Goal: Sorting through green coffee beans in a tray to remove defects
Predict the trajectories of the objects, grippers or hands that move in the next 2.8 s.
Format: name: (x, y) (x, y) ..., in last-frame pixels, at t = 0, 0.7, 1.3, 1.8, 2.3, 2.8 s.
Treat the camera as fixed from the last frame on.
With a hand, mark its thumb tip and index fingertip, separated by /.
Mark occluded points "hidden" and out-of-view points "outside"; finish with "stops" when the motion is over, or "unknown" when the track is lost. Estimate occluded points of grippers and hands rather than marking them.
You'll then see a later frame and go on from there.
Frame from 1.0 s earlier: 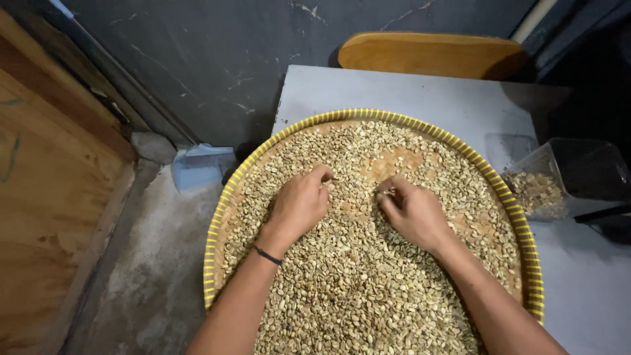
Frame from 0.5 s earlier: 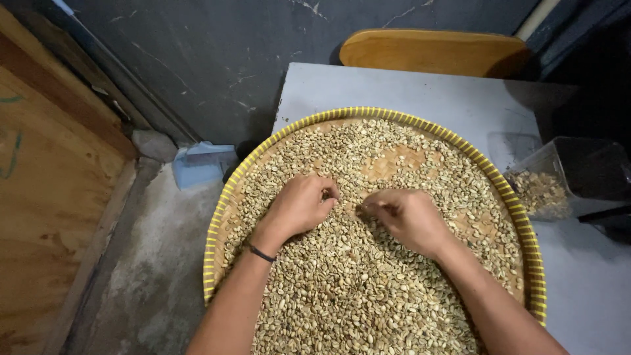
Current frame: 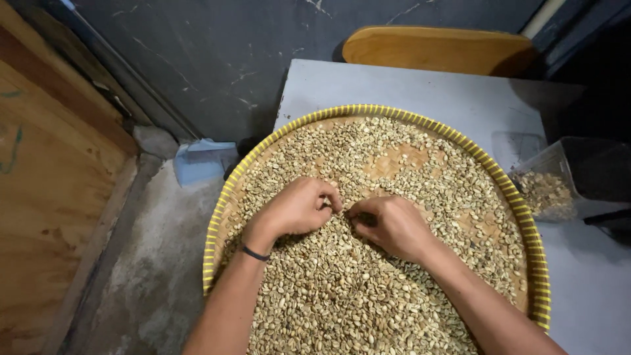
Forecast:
left hand: (328, 212)/(341, 213) (333, 211)/(339, 209) (345, 211)/(353, 209) (343, 192)/(343, 200) (344, 185)/(341, 186) (345, 208)/(348, 212)
right hand: (359, 228)/(350, 220) (357, 228)/(351, 224) (392, 199)/(380, 199) (369, 227)/(363, 224) (398, 213)/(386, 207) (384, 215)/(377, 221)

